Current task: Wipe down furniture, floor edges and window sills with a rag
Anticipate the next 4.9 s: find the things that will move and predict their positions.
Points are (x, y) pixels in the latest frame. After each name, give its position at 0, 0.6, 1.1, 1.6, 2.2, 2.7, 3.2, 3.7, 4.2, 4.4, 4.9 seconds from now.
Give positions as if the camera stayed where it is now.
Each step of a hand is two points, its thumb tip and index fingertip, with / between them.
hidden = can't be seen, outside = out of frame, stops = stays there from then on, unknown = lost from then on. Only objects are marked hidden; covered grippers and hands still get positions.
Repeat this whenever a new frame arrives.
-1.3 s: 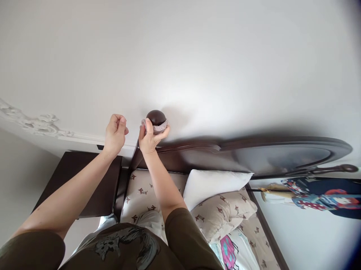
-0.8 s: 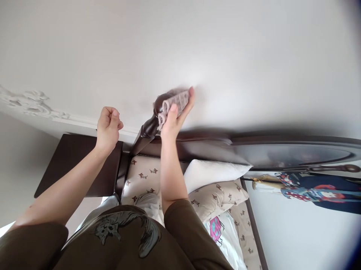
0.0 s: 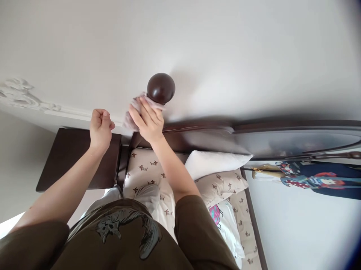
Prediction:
pinkish-gray cleaning rag: (141, 110) (165, 139) (152, 143) (106, 164) (101, 152) (112, 170) (79, 166) (115, 140) (82, 138) (104, 142) (68, 139)
left hand: (107, 109)/(107, 117) (96, 121)/(97, 128) (79, 127)/(78, 136) (77, 160)/(76, 165) (74, 175)/(73, 180) (69, 181)/(67, 186) (51, 167)/(48, 171) (49, 161)/(47, 166) (53, 155)/(51, 159) (55, 154)/(55, 160) (37, 157)/(38, 163)
right hand: (135, 119)/(133, 109) (154, 135)/(160, 128) (153, 145)/(156, 137) (114, 157)/(119, 153) (94, 155)/(97, 147) (108, 171)/(111, 162) (72, 170)/(74, 161) (114, 138)/(120, 134) (78, 141)/(79, 135) (102, 141)/(109, 136) (66, 145)/(60, 142)

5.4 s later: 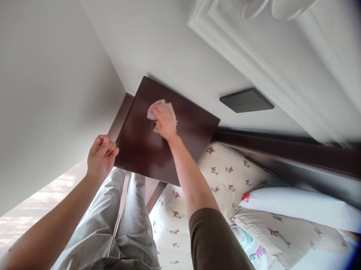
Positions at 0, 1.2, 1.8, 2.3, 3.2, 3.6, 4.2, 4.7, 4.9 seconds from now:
pinkish-gray cleaning rag: (161, 114) (130, 163) (174, 201) (176, 195) (182, 179) (179, 188) (204, 188) (186, 161) (190, 156)
left hand: (111, 137)/(109, 143) (99, 154)/(98, 162) (130, 163)/(128, 170) (169, 187)/(164, 186) (183, 204)/(178, 198) (159, 186)/(156, 183) (151, 163)/(147, 166) (128, 158)/(123, 163) (127, 151)/(124, 158)
right hand: (153, 120)/(146, 111) (126, 176)/(126, 178) (173, 199)/(172, 205) unknown

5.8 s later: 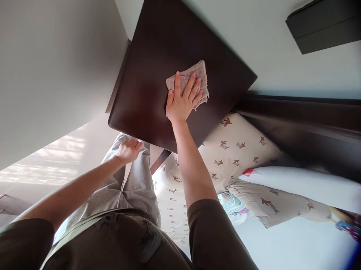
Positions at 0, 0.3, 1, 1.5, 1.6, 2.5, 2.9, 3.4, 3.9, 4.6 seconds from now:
pinkish-gray cleaning rag: (189, 84) (141, 125) (156, 136) (192, 39) (231, 73) (326, 41) (308, 37) (336, 60) outside hidden
right hand: (169, 91)/(177, 80) (135, 139)/(126, 129) (150, 144)/(141, 142) (190, 45)/(177, 39) (222, 80)/(217, 67) (304, 46)/(306, 14) (287, 33)/outside outside outside unknown

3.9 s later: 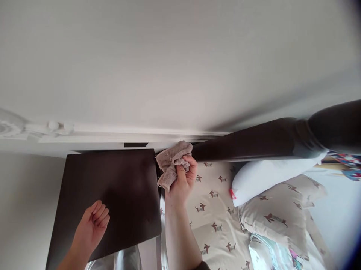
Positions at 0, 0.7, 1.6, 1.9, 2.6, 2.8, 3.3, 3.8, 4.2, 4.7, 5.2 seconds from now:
pinkish-gray cleaning rag: (173, 161) (162, 139) (83, 160) (114, 178) (122, 185) (136, 171) (169, 144) (119, 141) (82, 139) (95, 177) (102, 182)
left hand: (99, 201)/(91, 216) (101, 196)/(92, 210) (81, 206)/(71, 222) (80, 209)/(71, 225) (82, 217)/(72, 235) (82, 218)/(72, 235) (90, 210)/(80, 226) (80, 209)/(70, 226) (74, 212)/(65, 229) (72, 212)/(63, 229) (70, 213)/(61, 231)
right hand: (179, 162)/(182, 160) (163, 152)/(154, 139) (88, 156)/(78, 158) (124, 166)/(123, 167) (137, 167)/(130, 164) (146, 159)/(150, 158) (173, 139)/(165, 131) (116, 138)/(111, 127) (82, 136)/(74, 126) (100, 154)/(103, 149) (107, 159)/(106, 156)

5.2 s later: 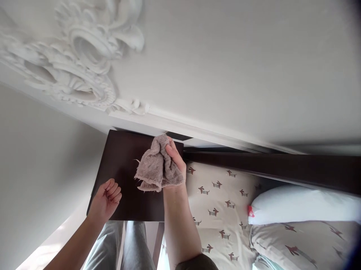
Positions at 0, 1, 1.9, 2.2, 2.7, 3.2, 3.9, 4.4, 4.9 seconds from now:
pinkish-gray cleaning rag: (158, 166) outside (154, 221) (165, 224) (138, 209) (162, 211) (144, 230) (103, 235) (133, 245)
dark wooden drawer with brass knob: hidden (133, 209) (133, 209) (133, 209) (133, 209) (135, 207) (132, 216) (133, 219) (133, 222)
left hand: (113, 181)/(105, 192) outside (131, 211)/(123, 214) (131, 211)/(124, 215) (125, 204)/(120, 211) (136, 205)/(132, 211) (135, 221)/(132, 217) unknown
right hand: (166, 145)/(162, 142) outside (158, 221)/(160, 217) (163, 226)/(168, 226) (137, 214)/(135, 208) (162, 212)/(160, 212) (147, 232)/(141, 230) (102, 240)/(99, 234) (138, 246)/(131, 243)

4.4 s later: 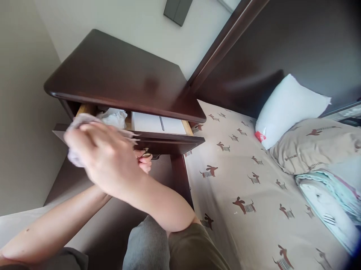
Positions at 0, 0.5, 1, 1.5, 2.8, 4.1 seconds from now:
pinkish-gray cleaning rag: (85, 137) (161, 159) (209, 171) (74, 167) (176, 176) (158, 151)
dark wooden drawer with brass knob: (143, 147) (144, 154) (144, 171) (145, 166) (141, 124) (142, 124)
right hand: (82, 140)/(72, 145) (170, 158)/(156, 153) (213, 178)/(212, 165) (82, 174)/(61, 176) (179, 171)/(183, 167) (155, 154)/(155, 148)

